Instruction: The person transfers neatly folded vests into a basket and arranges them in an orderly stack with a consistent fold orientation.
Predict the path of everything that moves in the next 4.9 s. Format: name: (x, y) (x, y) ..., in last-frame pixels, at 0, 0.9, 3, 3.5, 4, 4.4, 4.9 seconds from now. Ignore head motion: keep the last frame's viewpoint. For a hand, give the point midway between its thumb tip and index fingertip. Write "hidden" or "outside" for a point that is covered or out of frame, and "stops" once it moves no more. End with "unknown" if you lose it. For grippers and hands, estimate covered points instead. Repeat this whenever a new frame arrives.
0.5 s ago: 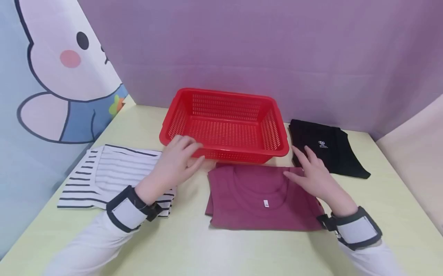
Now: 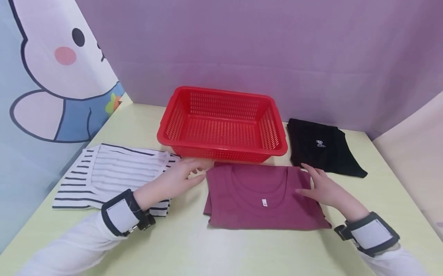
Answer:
folded maroon vest: (264, 197) (264, 197) (263, 195) (262, 197) (265, 196) (263, 194) (256, 192)
left hand: (208, 171) (214, 168) (230, 171) (239, 179) (231, 183) (227, 179) (216, 174)
right hand: (298, 179) (305, 185) unknown

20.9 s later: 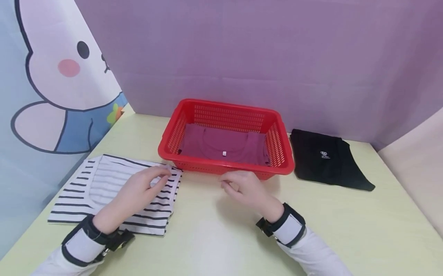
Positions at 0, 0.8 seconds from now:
left hand: (170, 177) (148, 177)
right hand: (219, 184) (202, 192)

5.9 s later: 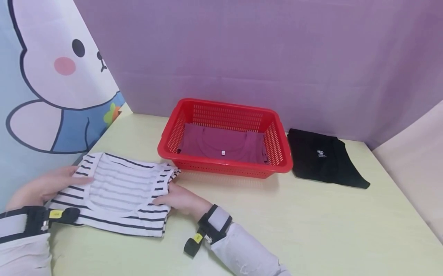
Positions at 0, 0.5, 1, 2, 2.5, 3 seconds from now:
folded white striped vest: (115, 194) (117, 192) (125, 191) (167, 198) (185, 203) (204, 205)
right hand: (147, 195) (154, 191) (162, 192) (201, 197) (220, 197) (237, 199)

